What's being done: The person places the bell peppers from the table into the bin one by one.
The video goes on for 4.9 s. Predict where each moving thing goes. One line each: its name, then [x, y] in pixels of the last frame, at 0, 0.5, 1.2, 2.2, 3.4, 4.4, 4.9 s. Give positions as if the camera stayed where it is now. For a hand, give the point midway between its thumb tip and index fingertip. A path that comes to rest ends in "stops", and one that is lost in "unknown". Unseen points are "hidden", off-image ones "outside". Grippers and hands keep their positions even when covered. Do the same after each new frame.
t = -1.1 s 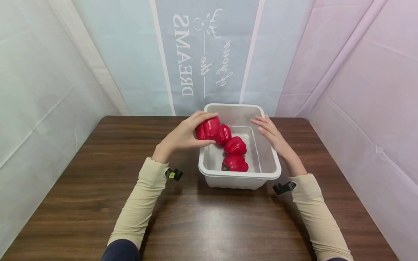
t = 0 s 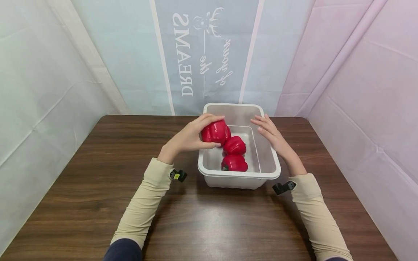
red bell pepper: [214, 132] [216, 135] [218, 136] [218, 135] [223, 161] stops

